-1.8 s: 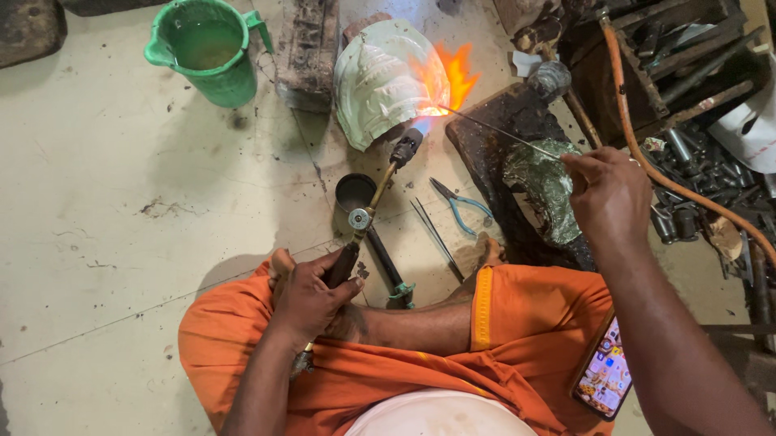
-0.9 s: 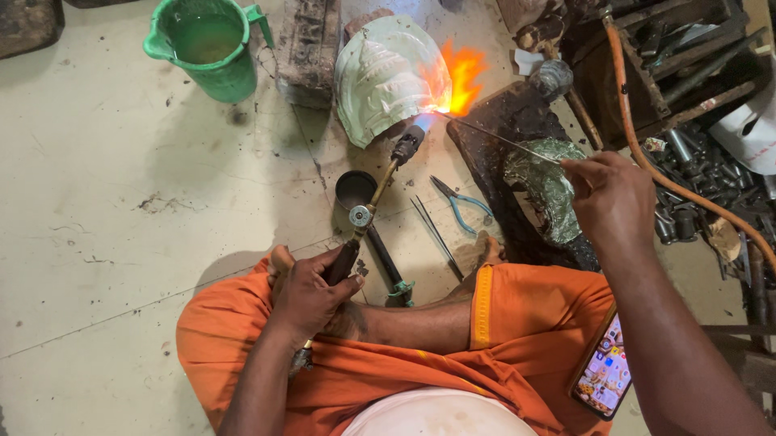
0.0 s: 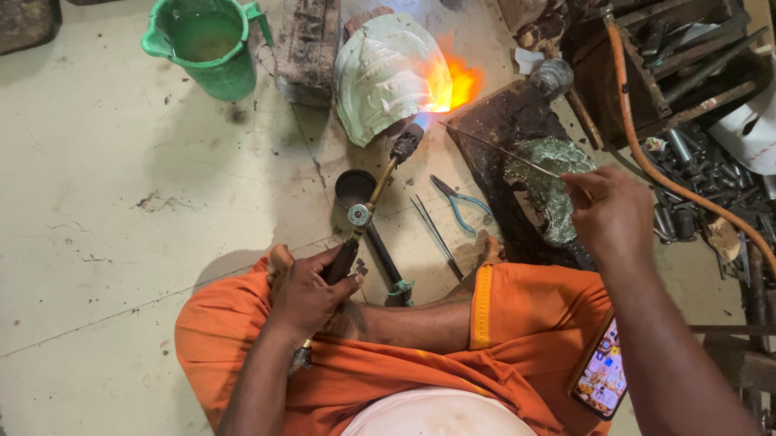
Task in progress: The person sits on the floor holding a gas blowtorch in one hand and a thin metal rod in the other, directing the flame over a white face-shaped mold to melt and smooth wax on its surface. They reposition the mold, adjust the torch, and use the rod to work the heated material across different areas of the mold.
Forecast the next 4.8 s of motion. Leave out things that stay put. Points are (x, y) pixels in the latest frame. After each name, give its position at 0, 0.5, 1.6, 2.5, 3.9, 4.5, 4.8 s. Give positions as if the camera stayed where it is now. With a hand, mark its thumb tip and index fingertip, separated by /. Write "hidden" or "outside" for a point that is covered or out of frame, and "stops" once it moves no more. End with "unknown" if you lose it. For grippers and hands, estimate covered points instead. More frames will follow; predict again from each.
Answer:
gas blowtorch: (360, 216) (362, 215) (352, 215) stops
thin metal rod: (503, 150) (499, 146) (498, 147) (497, 147) (500, 148) (502, 148) (489, 170)
right hand: (572, 189)/(569, 175) (566, 190)/(556, 174) (563, 189)/(554, 176) (563, 189)/(552, 177) (566, 194)/(558, 180) (569, 198)/(559, 180) (547, 218)/(538, 200)

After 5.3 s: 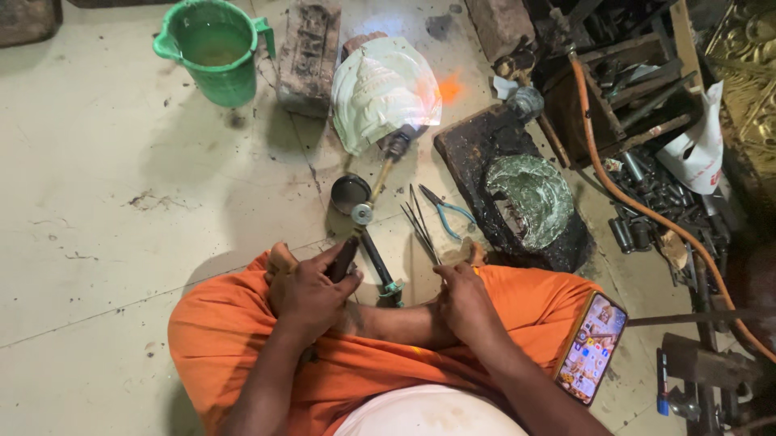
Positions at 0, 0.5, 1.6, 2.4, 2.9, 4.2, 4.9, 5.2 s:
gas blowtorch: (363, 214) (406, 233) (221, 244) (206, 243) (208, 237) stops
thin metal rod: (422, 225) hidden (414, 221) (472, 110) (462, 93) stops
white face-shaped mold: (384, 92) (384, 92) (384, 92) (384, 92) (384, 92) (389, 85) (398, 105) (394, 106)
blue-handled pliers: (445, 210) (445, 210) (445, 210) (445, 210) (437, 203) (405, 144) (462, 68) (469, 77)
left hand: (360, 275)/(350, 244) (382, 300)/(375, 258) (238, 297)/(229, 291) (230, 296)/(227, 301) (230, 290)/(229, 295) (229, 286)/(227, 296) (231, 284)/(230, 296) (231, 281)/(232, 287)
right hand: (447, 296)/(438, 268) (399, 272)/(390, 230) (432, 286)/(439, 255) (469, 175)/(471, 174) (438, 215)/(444, 208) (398, 145)/(409, 156) (463, 74)/(476, 64) (472, 84)/(481, 97)

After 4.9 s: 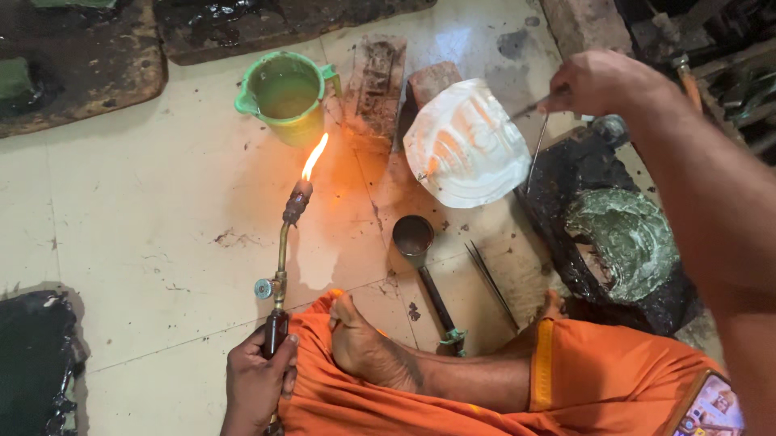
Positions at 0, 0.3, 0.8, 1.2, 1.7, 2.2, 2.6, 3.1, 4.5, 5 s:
gas blowtorch: (278, 286) (278, 287) (276, 290) (276, 288) (277, 287) (276, 289) (288, 289) (393, 292) stops
white face-shaped mold: (467, 144) (462, 148) (462, 156) (466, 155) (455, 122) stops
blue-handled pliers: (542, 104) (548, 116) (462, 243) (462, 243) (499, 205) (513, 206) (503, 262) (501, 273) stops
long metal tweezers: (492, 285) (492, 285) (492, 285) (492, 285) (492, 285) (492, 285) (492, 285) (474, 281) (499, 262) (499, 260)
small round black cup: (413, 236) (413, 236) (413, 236) (413, 236) (413, 236) (413, 236) (413, 236) (413, 236) (470, 250) (470, 248)
left hand: (295, 338)/(294, 350) (295, 336)/(296, 342) (293, 342)/(294, 346) (296, 341)/(293, 353) (295, 340)/(293, 347) (294, 340)/(294, 350) (309, 345)/(303, 354) (403, 349)/(397, 334) (405, 345)/(394, 327) (407, 344)/(398, 330)
right hand: (543, 112)/(559, 99) (554, 125)/(564, 137) (466, 242)/(467, 257) (469, 237)/(463, 248) (512, 205)/(503, 217) (518, 208)/(508, 219) (497, 269)/(511, 259) (489, 280)/(491, 279) (508, 262)/(499, 257) (508, 262)/(499, 258)

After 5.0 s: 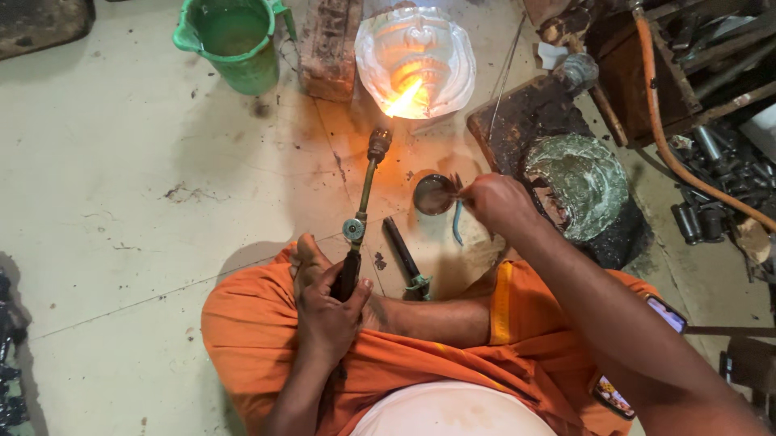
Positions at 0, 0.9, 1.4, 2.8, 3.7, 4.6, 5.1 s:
long metal tweezers: (458, 195) (449, 141) (430, 94) (421, 110) (423, 96) (428, 105) (429, 105)
right hand: (468, 203)/(460, 200) (484, 160)/(483, 149) (461, 108)/(466, 115) (442, 131)/(441, 128) (454, 112)/(455, 118) (447, 124)/(449, 127) (451, 122)/(450, 124)

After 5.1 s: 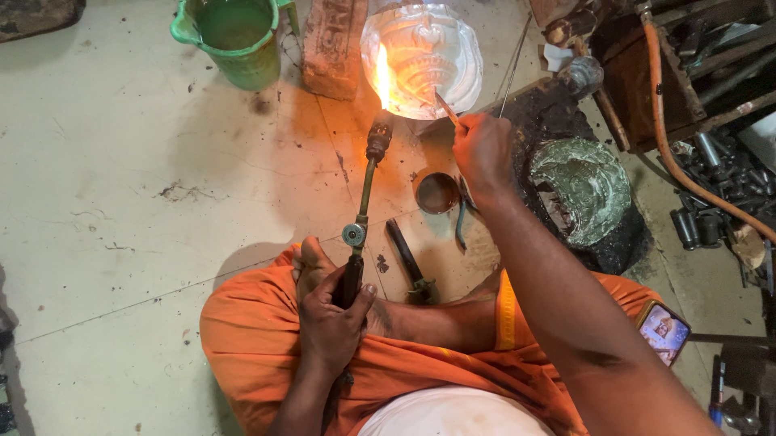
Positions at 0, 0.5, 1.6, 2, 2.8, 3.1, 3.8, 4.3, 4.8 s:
long metal tweezers: (450, 111) (448, 111) (435, 122) (428, 117) (454, 190) (444, 200) (454, 105) (446, 104) (447, 104)
right hand: (459, 125)/(458, 126) (458, 121)/(462, 128) (436, 135)/(440, 139) (420, 129)/(426, 139) (452, 194)/(452, 198) (442, 209)/(446, 211) (462, 115)/(462, 121) (453, 113)/(454, 118) (453, 112)/(456, 117)

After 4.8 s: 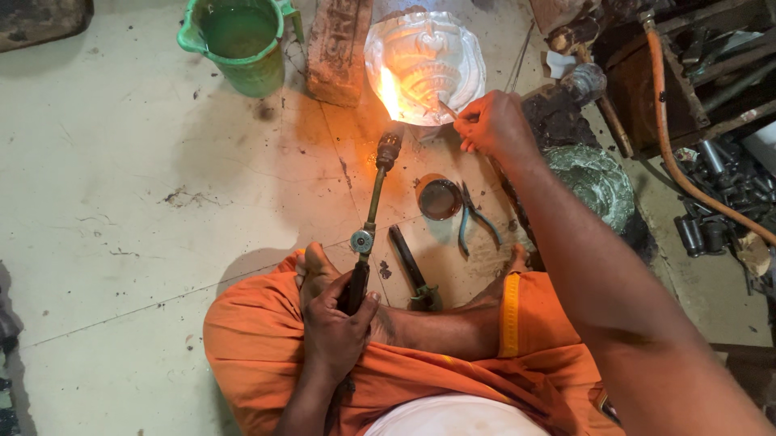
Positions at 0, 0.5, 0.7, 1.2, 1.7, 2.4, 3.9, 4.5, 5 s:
gas blowtorch: (364, 241) (364, 241) (366, 241) (366, 241) (366, 240) (366, 241) (363, 242) (375, 239) (395, 216)
long metal tweezers: (450, 111) (450, 111) (449, 111) (448, 113) (448, 113) (446, 111) (428, 125) (480, 204) (503, 232)
left hand: (375, 294)/(370, 279) (376, 294)/(372, 279) (376, 293)/(370, 276) (375, 293)/(370, 278) (376, 293)/(366, 277) (376, 293)/(367, 278) (375, 294)/(365, 276) (373, 296)/(366, 278) (390, 267)/(385, 263)
right hand: (456, 120)/(459, 125) (454, 122)/(458, 125) (452, 122)/(458, 127) (450, 123)/(455, 129) (451, 123)/(454, 128) (450, 124)/(453, 130) (429, 141)/(425, 152) (477, 221)/(482, 212) (426, 232)/(433, 203)

